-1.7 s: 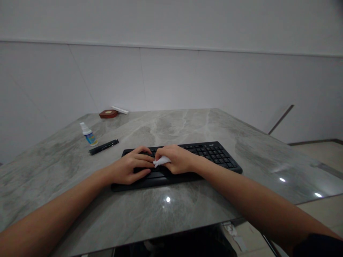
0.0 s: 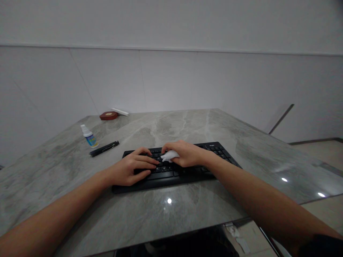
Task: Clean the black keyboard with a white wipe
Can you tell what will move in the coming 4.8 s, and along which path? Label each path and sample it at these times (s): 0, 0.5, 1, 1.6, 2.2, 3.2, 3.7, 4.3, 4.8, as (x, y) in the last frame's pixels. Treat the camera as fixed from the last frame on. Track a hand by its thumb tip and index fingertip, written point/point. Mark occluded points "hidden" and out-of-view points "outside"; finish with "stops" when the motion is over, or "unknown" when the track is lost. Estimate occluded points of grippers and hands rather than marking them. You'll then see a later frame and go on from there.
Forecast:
white wipe: (170, 156) (173, 155) (173, 160) (177, 159) (176, 158) (174, 156) (175, 155) (173, 155) (172, 155)
right hand: (174, 159)/(163, 155) (179, 159)/(167, 155) (178, 162)/(170, 165) (177, 163)/(169, 164) (176, 163)/(171, 165) (173, 161)/(169, 161) (175, 159)/(170, 159) (173, 159)/(169, 161) (169, 159)/(166, 160)

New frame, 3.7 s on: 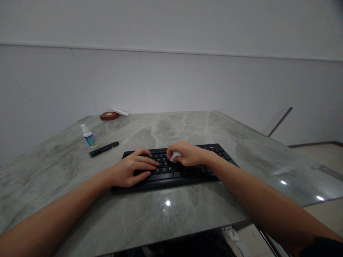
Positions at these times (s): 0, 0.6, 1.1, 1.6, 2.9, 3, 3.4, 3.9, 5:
right hand: (175, 160)/(170, 160) (173, 160)/(169, 162) (169, 160)/(166, 161) (171, 165)/(166, 167) (170, 162)/(166, 162) (169, 162)/(165, 161) (172, 160)/(168, 161) (170, 164)/(167, 167) (171, 162)/(163, 160)

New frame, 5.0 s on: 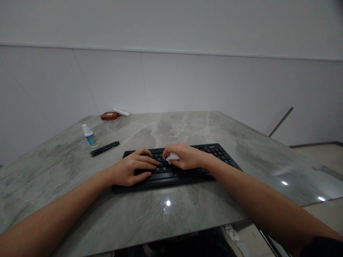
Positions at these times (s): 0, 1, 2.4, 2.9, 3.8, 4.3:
white wipe: (172, 157) (176, 156) (184, 160) (199, 132) (206, 145) (188, 141)
left hand: (150, 174)/(159, 170) (150, 173)/(160, 170) (150, 174)/(161, 170) (150, 189)/(164, 170) (140, 188)/(165, 171) (146, 185)/(163, 170)
right hand: (171, 162)/(164, 160) (177, 160)/(165, 159) (187, 162)/(170, 167) (199, 136)/(196, 137) (203, 142)/(203, 145) (188, 142)/(185, 141)

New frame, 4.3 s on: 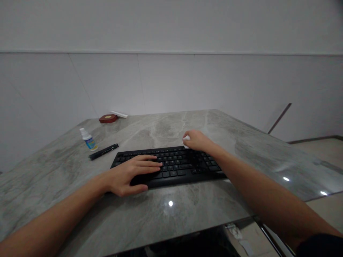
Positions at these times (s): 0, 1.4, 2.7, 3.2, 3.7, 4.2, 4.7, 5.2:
white wipe: (186, 141) (167, 162) (170, 157) (170, 157) (168, 160) stops
right hand: (187, 142)/(184, 141) (168, 163)/(162, 164) (170, 160)/(164, 158) (172, 161)/(162, 157) (170, 165)/(160, 163) (165, 164)/(159, 162) stops

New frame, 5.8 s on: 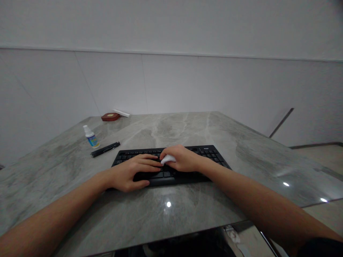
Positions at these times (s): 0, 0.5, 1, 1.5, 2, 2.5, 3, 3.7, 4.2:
white wipe: (168, 159) (166, 159) (169, 158) (174, 150) (172, 156) (172, 160) (172, 158) (172, 160) (175, 157)
right hand: (166, 164)/(160, 161) (166, 162)/(157, 156) (168, 163)/(160, 157) (173, 155)/(166, 149) (173, 162)/(165, 158) (173, 163)/(164, 162) (175, 162)/(163, 159) (176, 163)/(163, 161) (178, 162)/(165, 157)

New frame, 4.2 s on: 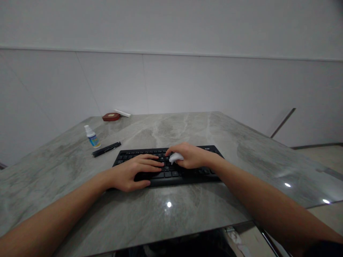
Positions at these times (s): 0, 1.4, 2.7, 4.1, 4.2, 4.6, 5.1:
right hand: (179, 162)/(166, 157) (180, 164)/(166, 163) (175, 164)/(166, 164) (184, 161)/(178, 162) (183, 162)/(177, 163) (183, 163)/(178, 164) (179, 159)/(174, 161)

